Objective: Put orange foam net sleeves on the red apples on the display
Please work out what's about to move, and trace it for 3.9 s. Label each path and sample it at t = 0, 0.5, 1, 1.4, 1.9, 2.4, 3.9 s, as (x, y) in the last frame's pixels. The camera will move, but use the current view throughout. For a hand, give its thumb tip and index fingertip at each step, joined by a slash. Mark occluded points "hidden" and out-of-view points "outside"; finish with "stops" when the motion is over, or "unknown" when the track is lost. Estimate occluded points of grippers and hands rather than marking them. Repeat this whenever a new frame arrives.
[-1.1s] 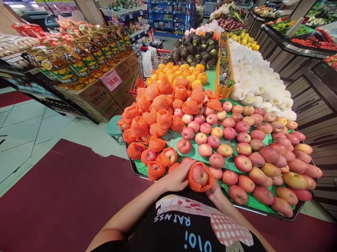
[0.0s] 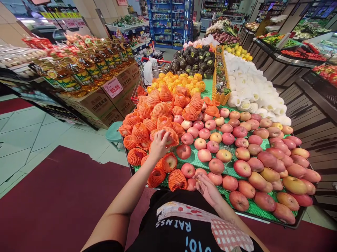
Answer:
orange foam net sleeve: (168, 138) (175, 132) (172, 141) stops
orange foam net sleeve: (212, 111) (212, 111) (212, 111) (213, 111) (221, 129) (227, 173) (187, 192)
red apple: (183, 151) (183, 151) (185, 151) (186, 152) (187, 155) (192, 157) (190, 157)
left hand: (169, 146)/(169, 133) (173, 145)/(176, 133) (176, 155)/(186, 143) (183, 160)/(188, 147) (188, 163)/(190, 148) (194, 165)/(194, 149) (189, 178)/(194, 166)
right hand: (199, 175)/(197, 175) (200, 175)/(198, 175) (210, 155)/(213, 151) (211, 120)/(212, 119) (227, 128)/(234, 130) (236, 166)/(242, 161) (199, 201)/(196, 195)

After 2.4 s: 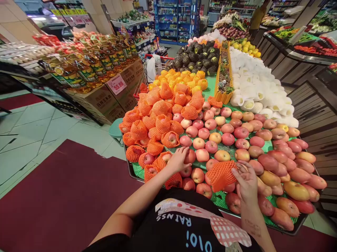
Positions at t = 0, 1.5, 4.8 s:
orange foam net sleeve: (222, 175) (178, 192) (192, 167)
red apple: (186, 170) (181, 171) (194, 166)
red apple: (189, 157) (185, 143) (185, 143)
left hand: (191, 164)/(191, 149) (182, 178)/(189, 166) (188, 180)/(189, 161)
right hand: (232, 168)/(239, 163) (191, 202)/(188, 196) (199, 178)/(197, 173)

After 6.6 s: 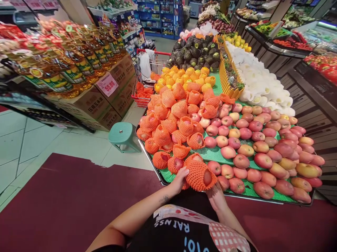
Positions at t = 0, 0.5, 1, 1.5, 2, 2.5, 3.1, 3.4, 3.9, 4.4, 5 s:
orange foam net sleeve: (199, 176) (203, 179) (209, 177) (208, 172) (213, 157) (207, 150) stops
red apple: (203, 177) (204, 179) (211, 177) (210, 172) (216, 157) (208, 150) stops
orange foam net sleeve: (227, 99) (227, 99) (227, 99) (227, 99) (227, 99) (227, 99) (227, 99) (223, 101) (226, 103) (225, 146) (229, 150)
red apple: (210, 142) (210, 142) (210, 142) (210, 142) (210, 142) (210, 142) (210, 142) (210, 142) (210, 142) (209, 137) (216, 131)
left hand: (190, 171)/(195, 171) (201, 168)/(199, 173) (200, 160)/(195, 167) (208, 190)/(204, 159) (206, 182)/(200, 157) (206, 181)/(208, 165) (201, 174)/(206, 169) (195, 168)/(201, 165) (198, 163)/(205, 161) (199, 170)/(205, 169) (195, 173)/(200, 171)
right hand: (208, 180)/(206, 174) (201, 191)/(204, 166) (215, 183)/(213, 171) (223, 173)/(207, 170) (206, 161)/(220, 149) (201, 155)/(209, 143) (230, 109)/(236, 103) (226, 102)/(221, 98) (228, 105)/(226, 104) (213, 134)/(207, 131) (220, 138)/(215, 128)

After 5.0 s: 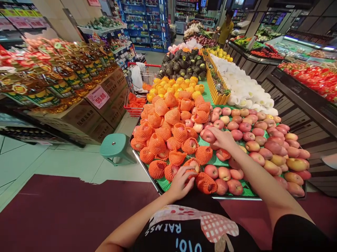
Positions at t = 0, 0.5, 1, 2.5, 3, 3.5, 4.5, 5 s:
orange foam net sleeve: (223, 152) (221, 194) (223, 195) (211, 174) (204, 170) (203, 172) (206, 177) (205, 171)
red apple: (209, 135) (204, 170) (203, 173) (203, 171) (203, 173) (203, 175) (206, 179) (204, 171)
left hand: (193, 179)/(197, 176) (205, 182)/(203, 158) (203, 183)/(207, 165) (207, 165)/(202, 166) (194, 161)/(193, 163) (195, 159)/(193, 163) (198, 165)/(204, 167) unknown
right hand: (213, 141)/(208, 132) (200, 181)/(201, 160) (217, 187)/(218, 179) unknown

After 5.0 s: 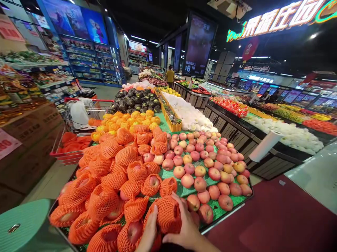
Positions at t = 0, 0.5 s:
orange foam net sleeve: (168, 213) (169, 164)
red apple: (168, 213) (169, 164)
right hand: (163, 239)/(172, 197) (167, 171)/(173, 156)

